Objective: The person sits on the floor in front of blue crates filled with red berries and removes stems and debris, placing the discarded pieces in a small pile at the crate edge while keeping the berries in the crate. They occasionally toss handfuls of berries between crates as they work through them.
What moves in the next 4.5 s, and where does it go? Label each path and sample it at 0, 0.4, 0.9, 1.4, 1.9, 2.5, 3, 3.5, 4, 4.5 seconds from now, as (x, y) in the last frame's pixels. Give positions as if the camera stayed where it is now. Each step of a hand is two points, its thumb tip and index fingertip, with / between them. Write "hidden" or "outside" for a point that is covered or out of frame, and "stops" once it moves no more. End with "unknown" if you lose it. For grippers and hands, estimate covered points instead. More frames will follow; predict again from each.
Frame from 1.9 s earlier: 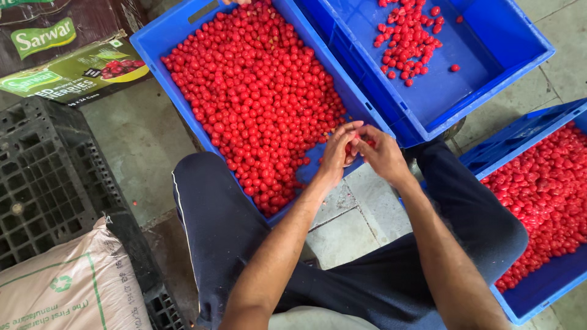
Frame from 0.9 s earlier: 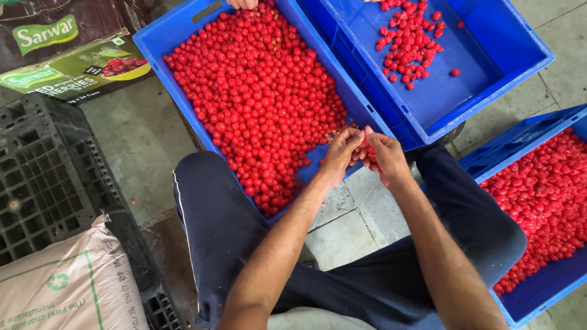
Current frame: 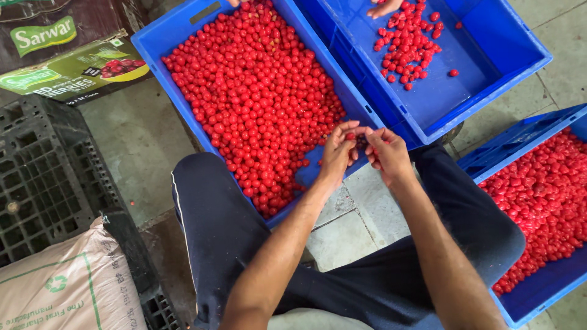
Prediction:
handful of red berries: (365, 148) (365, 152) (369, 154) (376, 156) (368, 162) (370, 154) (369, 153) (384, 147) (415, 52) hidden
left hand: (355, 136)/(358, 121) (359, 135)/(361, 123) (362, 133)/(371, 132) (359, 142)/(362, 121) (363, 151)/(371, 116) (361, 139)/(368, 137) (360, 140)/(367, 136) (363, 141)/(368, 128) (371, 164)/(368, 147) (308, 168)/(304, 161)
right hand: (369, 129)/(370, 140) (365, 131)/(364, 143) (367, 130)/(366, 143) (373, 124)/(371, 138) (359, 137)/(358, 152) (366, 130)/(365, 146) (368, 132)/(365, 144) (389, 125)/(375, 130) (474, 31)/(461, 50) (320, 161)/(323, 150)

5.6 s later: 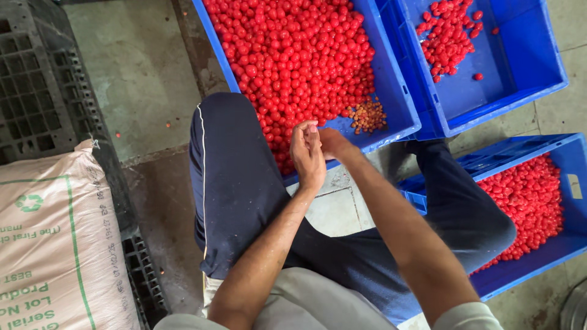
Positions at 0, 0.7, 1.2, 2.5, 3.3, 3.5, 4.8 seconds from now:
handful of red berries: hidden (333, 128) (338, 119) (361, 127) (366, 126) stops
left hand: (314, 128)/(317, 125) (313, 124)/(316, 121) (321, 107)/(332, 97) (365, 108)/(370, 107) (375, 120)/(378, 117) stops
right hand: (302, 149)/(304, 144) (326, 119)/(324, 118) (374, 110)/(351, 105) (406, 109)/(392, 110) (387, 112)/(376, 126) (389, 111)/(379, 124) (386, 111)/(377, 130)

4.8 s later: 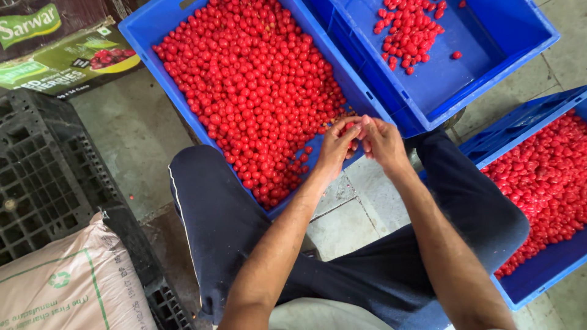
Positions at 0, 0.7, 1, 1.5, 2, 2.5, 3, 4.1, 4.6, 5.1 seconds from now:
left hand: (358, 127)/(363, 123) (348, 124)/(360, 116) (354, 125)/(363, 116) (357, 124)/(364, 123) (347, 124)/(359, 118) (350, 120)/(357, 119) (357, 125)/(361, 123) (359, 126)/(364, 123) (345, 125)/(360, 114) (355, 126)/(361, 123)
right hand: (366, 117)/(362, 137) (373, 118)/(369, 121) (361, 124)/(359, 126) (367, 119)/(362, 133) (372, 113)/(367, 130) (361, 124)/(362, 124) (362, 119)/(363, 134) (367, 124)/(365, 130) (369, 115)/(371, 126) (360, 123)/(360, 130)

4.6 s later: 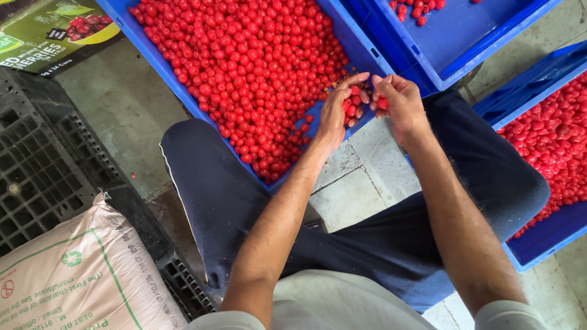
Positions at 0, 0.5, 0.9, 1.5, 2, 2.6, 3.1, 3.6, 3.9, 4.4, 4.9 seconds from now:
left hand: (348, 89)/(365, 76) (359, 89)/(365, 85) (361, 90)/(368, 87) (361, 89)/(366, 90) (341, 87)/(361, 74) (345, 79)/(360, 75) (360, 90)/(366, 86) (351, 92)/(359, 82) (348, 91)/(350, 77) (348, 94)/(351, 81) (358, 90)/(362, 87)
right hand: (375, 77)/(376, 88) (364, 86)/(364, 94) (368, 86)/(368, 97) (368, 86)/(366, 101) (376, 81)/(374, 92) (361, 88)/(362, 94) (372, 84)/(365, 98) (374, 86)/(370, 92) (357, 94)/(362, 92) (354, 91)/(360, 90) (363, 85)/(363, 105)

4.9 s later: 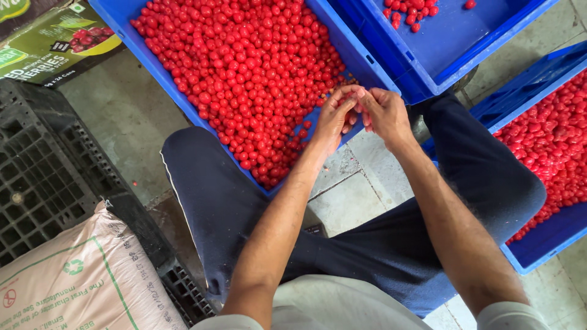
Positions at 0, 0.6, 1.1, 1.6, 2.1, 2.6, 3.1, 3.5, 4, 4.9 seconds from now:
left hand: (355, 96)/(359, 93) (347, 94)/(357, 88) (346, 94)/(354, 80) (350, 95)/(356, 90) (351, 96)/(358, 95) (342, 103)/(353, 84) (356, 107)/(361, 78) (352, 96)/(359, 94) (356, 95)/(360, 95) (350, 98)/(355, 88)
right hand: (359, 90)/(360, 110) (376, 87)/(369, 95) (350, 103)/(350, 92) (358, 95)/(359, 103) (360, 94)/(360, 107) (380, 80)/(375, 96) (359, 92)/(355, 107) (363, 87)/(363, 104) (372, 94)/(361, 100) (360, 92)/(358, 104)

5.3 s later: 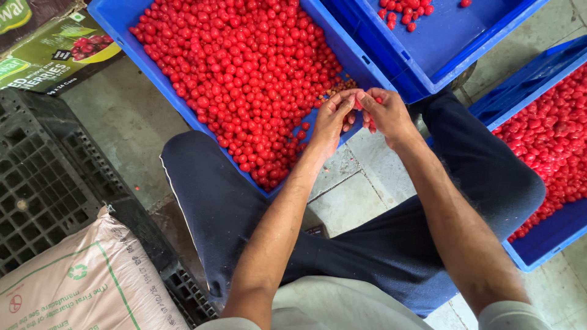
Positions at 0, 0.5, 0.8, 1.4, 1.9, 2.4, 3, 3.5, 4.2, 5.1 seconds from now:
handful of red berries: (366, 113) (364, 120) (371, 116) (367, 116) (370, 113) (375, 112) (371, 113) (369, 113) (365, 116) (355, 107)
left hand: (352, 98)/(359, 95) (348, 95)/(352, 100) (345, 107)/(350, 86) (351, 103)/(351, 87) (355, 101)/(361, 95) (344, 106)/(350, 88) (355, 101)/(361, 93) (354, 101)/(362, 96) (350, 96)/(354, 100) (305, 82)/(335, 68)
right hand: (360, 92)/(360, 108) (355, 95)/(354, 107) (371, 80)/(371, 101) (355, 94)/(357, 106) (362, 87)/(363, 105) (373, 81)/(369, 98) (360, 89)/(364, 105) (360, 89)/(365, 107) (359, 94)/(357, 107) (342, 112)/(344, 100)

